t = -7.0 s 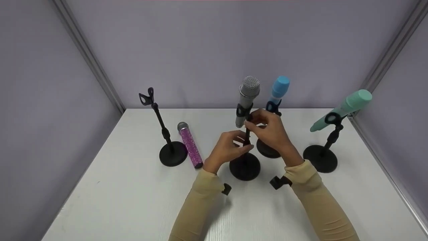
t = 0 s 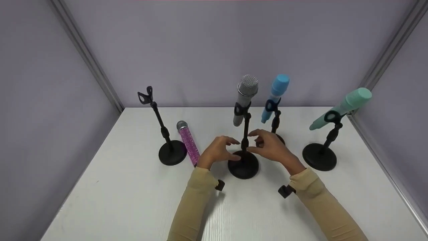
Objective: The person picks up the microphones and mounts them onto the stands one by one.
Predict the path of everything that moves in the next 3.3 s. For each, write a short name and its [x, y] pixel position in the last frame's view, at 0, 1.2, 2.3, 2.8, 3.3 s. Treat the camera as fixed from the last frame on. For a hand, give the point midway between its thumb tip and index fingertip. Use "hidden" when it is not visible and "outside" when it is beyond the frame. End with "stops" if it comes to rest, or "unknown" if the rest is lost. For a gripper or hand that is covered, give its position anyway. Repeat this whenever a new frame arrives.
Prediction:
left hand: [239, 152] [238, 157] stops
right hand: [247, 142] [248, 158] [247, 163] stops

